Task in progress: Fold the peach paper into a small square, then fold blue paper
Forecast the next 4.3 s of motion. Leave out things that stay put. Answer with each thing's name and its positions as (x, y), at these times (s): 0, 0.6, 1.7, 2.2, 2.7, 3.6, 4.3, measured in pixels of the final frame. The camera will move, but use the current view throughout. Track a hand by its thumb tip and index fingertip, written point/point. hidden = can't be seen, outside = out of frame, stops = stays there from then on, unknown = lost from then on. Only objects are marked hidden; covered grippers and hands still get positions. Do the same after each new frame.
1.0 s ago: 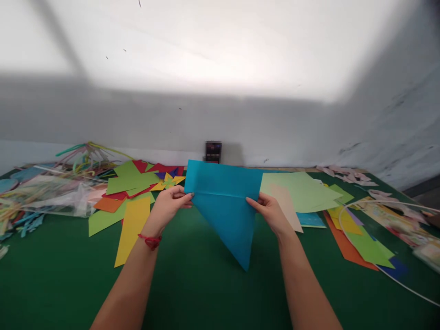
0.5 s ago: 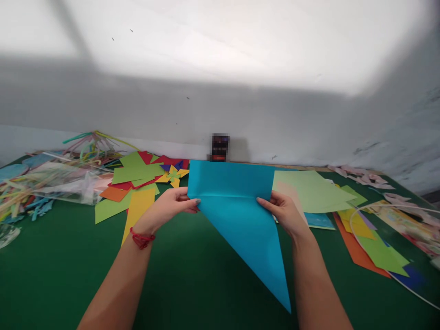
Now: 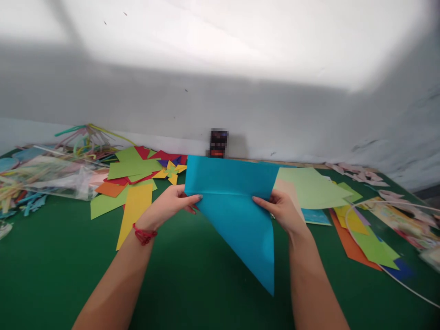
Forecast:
blue folded paper sheet: (236, 204) (240, 214) (242, 212) (242, 203) (243, 205) (243, 217) (240, 211)
left hand: (202, 197)/(202, 201) (204, 198)/(206, 197) (199, 190)/(203, 188) (198, 189)/(203, 189) (195, 187)/(203, 186) (191, 185)/(196, 183) (200, 192)/(205, 186)
right hand: (257, 199)/(251, 189) (260, 202)/(253, 193) (262, 198)/(258, 195) (263, 198)/(256, 185) (262, 199)/(255, 186) (263, 199)/(258, 196) (261, 200)/(257, 196)

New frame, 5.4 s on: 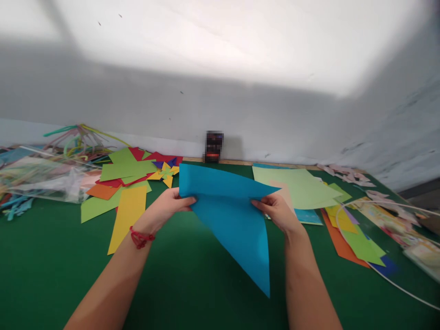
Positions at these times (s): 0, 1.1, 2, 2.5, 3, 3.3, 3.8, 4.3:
blue folded paper sheet: (234, 209) (237, 219) (217, 172) (227, 185) (228, 172) (230, 177) (235, 198) (237, 199)
left hand: (198, 198)/(202, 194) (186, 185)/(198, 192) (189, 190)/(192, 177) (222, 221)/(236, 212) (227, 226)/(240, 219) (234, 234)/(244, 228) (245, 255)/(251, 248) (241, 258)/(253, 246)
right hand: (253, 202)/(264, 209) (255, 201)/(249, 198) (268, 184)/(256, 185) (231, 198)/(229, 208) (236, 193)/(230, 201) (247, 187)/(236, 187) (261, 183)/(250, 181) (269, 181)/(260, 178)

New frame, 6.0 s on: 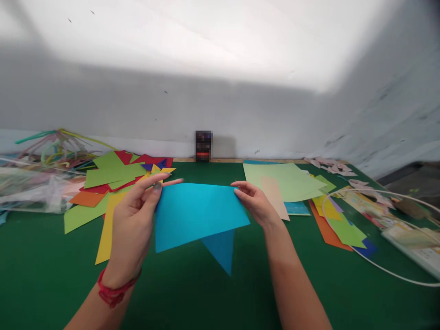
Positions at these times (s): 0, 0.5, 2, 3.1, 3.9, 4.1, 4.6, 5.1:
blue folded paper sheet: (203, 214) (235, 219) (214, 230) (219, 240) (213, 245) (214, 246) (206, 240) (206, 243)
left hand: (162, 187)/(167, 175) (220, 226)/(233, 204) (189, 209)/(188, 189) (225, 234)/(219, 214) (218, 233)/(211, 215) (216, 235)/(210, 216) (211, 237)/(208, 215) (212, 242)/(213, 220)
right hand: (237, 191)/(232, 186) (239, 186)/(236, 183) (241, 211)/(235, 205) (247, 195)/(248, 199) (263, 213)/(273, 208) (237, 218)/(235, 214) (221, 219)/(219, 222) (222, 223)/(223, 232)

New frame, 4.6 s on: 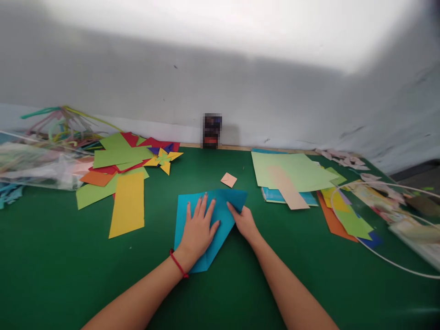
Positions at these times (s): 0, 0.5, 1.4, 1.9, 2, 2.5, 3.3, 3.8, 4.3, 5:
left hand: (219, 220)/(216, 199) (219, 224)/(220, 204) (216, 219)/(210, 199) (178, 193)/(183, 182) (184, 193)/(185, 182) (210, 215)/(210, 197) (215, 214)/(209, 196) unknown
right hand: (229, 204)/(226, 207) (230, 207)/(230, 217) (241, 202)/(247, 215) (241, 202)/(247, 215) (241, 202)/(247, 215) (241, 202)/(247, 216) (241, 204)/(246, 214) (241, 206)/(248, 217) stops

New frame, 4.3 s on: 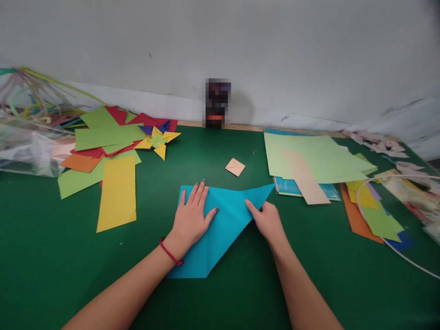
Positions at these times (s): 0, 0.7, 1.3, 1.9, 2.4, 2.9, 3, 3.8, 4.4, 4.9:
blue folded paper sheet: (213, 224) (213, 224) (215, 222) (217, 215) (217, 215) (217, 216) (217, 216) (218, 215) (218, 214) (223, 202)
right hand: (248, 200)/(257, 213) (248, 202)/(255, 216) (249, 203)/(249, 210) (247, 200)/(256, 212) (247, 201)/(258, 214) (247, 202)/(261, 216) (247, 203)/(261, 215) (247, 203)/(263, 216) (247, 201)/(256, 214) (259, 196)/(264, 208)

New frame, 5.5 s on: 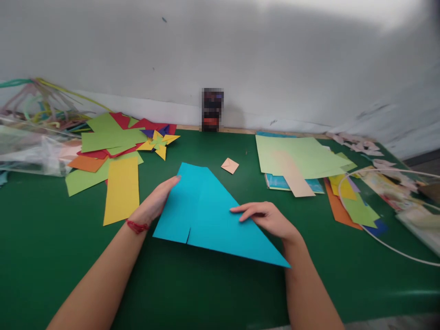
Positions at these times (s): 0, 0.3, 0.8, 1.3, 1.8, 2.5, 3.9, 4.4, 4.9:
blue folded paper sheet: (210, 220) (206, 216) (217, 221) (218, 230) (215, 237) (215, 232) (218, 233) (216, 231) (218, 229)
left hand: (180, 177)/(187, 177) (190, 187)/(192, 181) (201, 194)/(203, 187) (205, 180)/(206, 175) (207, 181)/(206, 186) (211, 182)/(212, 187) (213, 187)/(214, 191) stops
right hand: (249, 216)/(241, 221) (253, 203)/(241, 196) (222, 176)/(219, 178) (212, 183)/(212, 188) (213, 183)/(211, 187) (216, 182)/(215, 187) stops

